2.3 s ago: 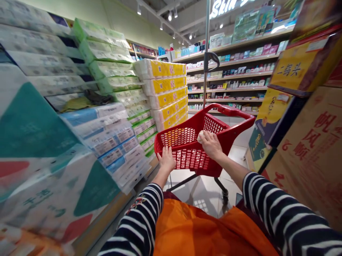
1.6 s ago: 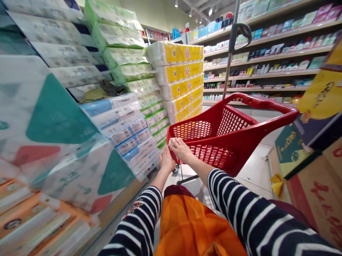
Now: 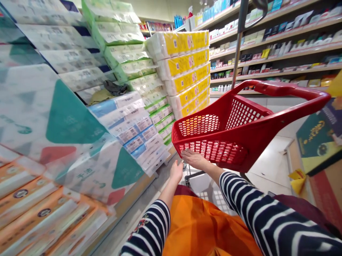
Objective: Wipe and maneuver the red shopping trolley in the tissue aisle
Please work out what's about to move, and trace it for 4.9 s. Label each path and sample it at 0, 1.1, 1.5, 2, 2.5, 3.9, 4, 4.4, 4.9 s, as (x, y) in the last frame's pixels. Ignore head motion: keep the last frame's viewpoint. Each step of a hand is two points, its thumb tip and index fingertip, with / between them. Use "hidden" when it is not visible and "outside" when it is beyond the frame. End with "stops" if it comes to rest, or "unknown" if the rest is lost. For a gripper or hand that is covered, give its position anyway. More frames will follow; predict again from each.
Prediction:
white wiping cloth: (185, 154) (198, 145) (203, 148) (214, 153) (221, 141) (235, 152) (233, 150) (239, 154) (251, 145)
left hand: (181, 162)/(178, 159) (195, 164)/(190, 151) (200, 166)/(196, 152) (208, 167)/(205, 150) (215, 161)/(212, 145) (230, 145)/(235, 150) (233, 148)/(234, 151) unknown
right hand: (186, 160)/(181, 159) (200, 150)/(192, 146) (206, 155)/(199, 150) (213, 159)/(207, 155) (222, 147)/(215, 141) (239, 158)/(232, 146) (238, 156)/(232, 145) (240, 158)/(235, 150) (250, 148)/(245, 142)

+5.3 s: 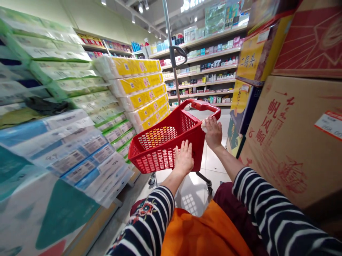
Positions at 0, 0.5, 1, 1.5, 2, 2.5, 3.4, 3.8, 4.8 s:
white wiping cloth: (205, 126) (196, 139) (187, 152) (173, 141) (157, 158) (154, 157) (153, 157) (143, 159) (147, 168)
left hand: (191, 158)/(191, 143) (187, 161)/(187, 148) (176, 165)/(177, 151) (167, 161)/(165, 148) (158, 160)/(155, 150) (161, 165)/(161, 161) (145, 177)/(143, 163) (151, 163)/(150, 162) (139, 181)/(137, 168)
right hand: (207, 129)/(204, 120) (200, 141)/(195, 134) (188, 153)/(185, 148) (173, 146)/(169, 141) (161, 160)/(154, 156) (160, 163)/(150, 158) (154, 163)/(147, 164) (146, 162)/(139, 160) (149, 172)/(143, 171)

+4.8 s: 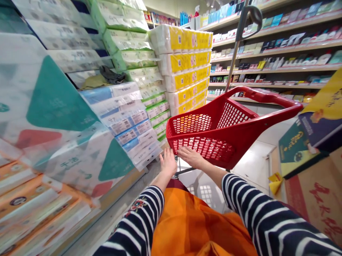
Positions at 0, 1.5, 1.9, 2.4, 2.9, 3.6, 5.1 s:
red shopping trolley: (215, 132) (214, 133) (213, 132) (213, 130) (210, 136) (215, 140) (234, 138)
white wiping cloth: (182, 151) (215, 132) (219, 148) (218, 143) (248, 116) (243, 125) (245, 146)
left hand: (173, 161)/(172, 149) (202, 157)/(203, 143) (208, 159)/(210, 144) (202, 146)/(202, 132) (191, 148)/(192, 135) (202, 159)/(200, 142) (215, 165)/(215, 148)
right hand: (183, 156)/(177, 153) (218, 141)/(212, 133) (221, 154)/(214, 148) (222, 147)/(214, 140) (252, 124)/(242, 116) (248, 133)/(235, 124) (244, 158)/(235, 147)

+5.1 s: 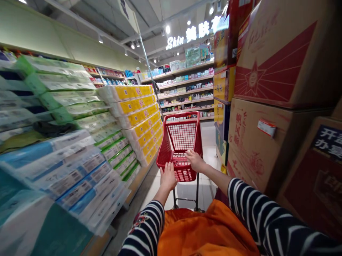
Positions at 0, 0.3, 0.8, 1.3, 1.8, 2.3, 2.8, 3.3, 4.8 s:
white wiping cloth: (188, 154) (188, 161) (184, 159) (179, 159) (188, 159) (192, 158) (194, 157) (196, 156) (183, 162)
right hand: (190, 162)/(184, 157) (191, 168)/(185, 161) (187, 167)/(182, 160) (180, 168)/(176, 161) (186, 166)/(185, 158) (192, 164)/(188, 158) (195, 163)/(191, 158) (199, 162)/(193, 155) (187, 167)/(182, 160)

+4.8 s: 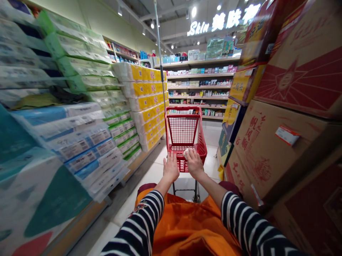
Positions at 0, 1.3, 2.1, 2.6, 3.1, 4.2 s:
white wiping cloth: (186, 154) (182, 152) (183, 151) (178, 150) (190, 151) (186, 151)
left hand: (176, 168)/(175, 154) (174, 167)/(174, 153) (176, 165)/(174, 151) (174, 166)/(174, 152) (176, 165)/(174, 152) (169, 164)/(170, 151)
right hand: (190, 159)/(186, 152) (184, 158)/(181, 152) (186, 155)/(183, 149) (181, 156)/(178, 150) (191, 156)/(188, 149) (188, 157)/(183, 151)

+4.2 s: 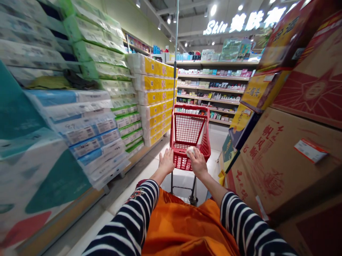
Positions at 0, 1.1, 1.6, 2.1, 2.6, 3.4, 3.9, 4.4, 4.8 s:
red shopping trolley: (190, 140) (189, 141) (189, 142) (189, 142) (188, 139) (186, 139) (184, 139) (184, 138) (184, 135)
left hand: (172, 162)/(173, 149) (176, 164)/(180, 153) (181, 165)/(181, 153) (177, 167)/(181, 153) (179, 164)/(180, 151) (172, 163)/(175, 151) (172, 162)/(174, 150) (172, 162)/(172, 150) (172, 161)/(171, 148)

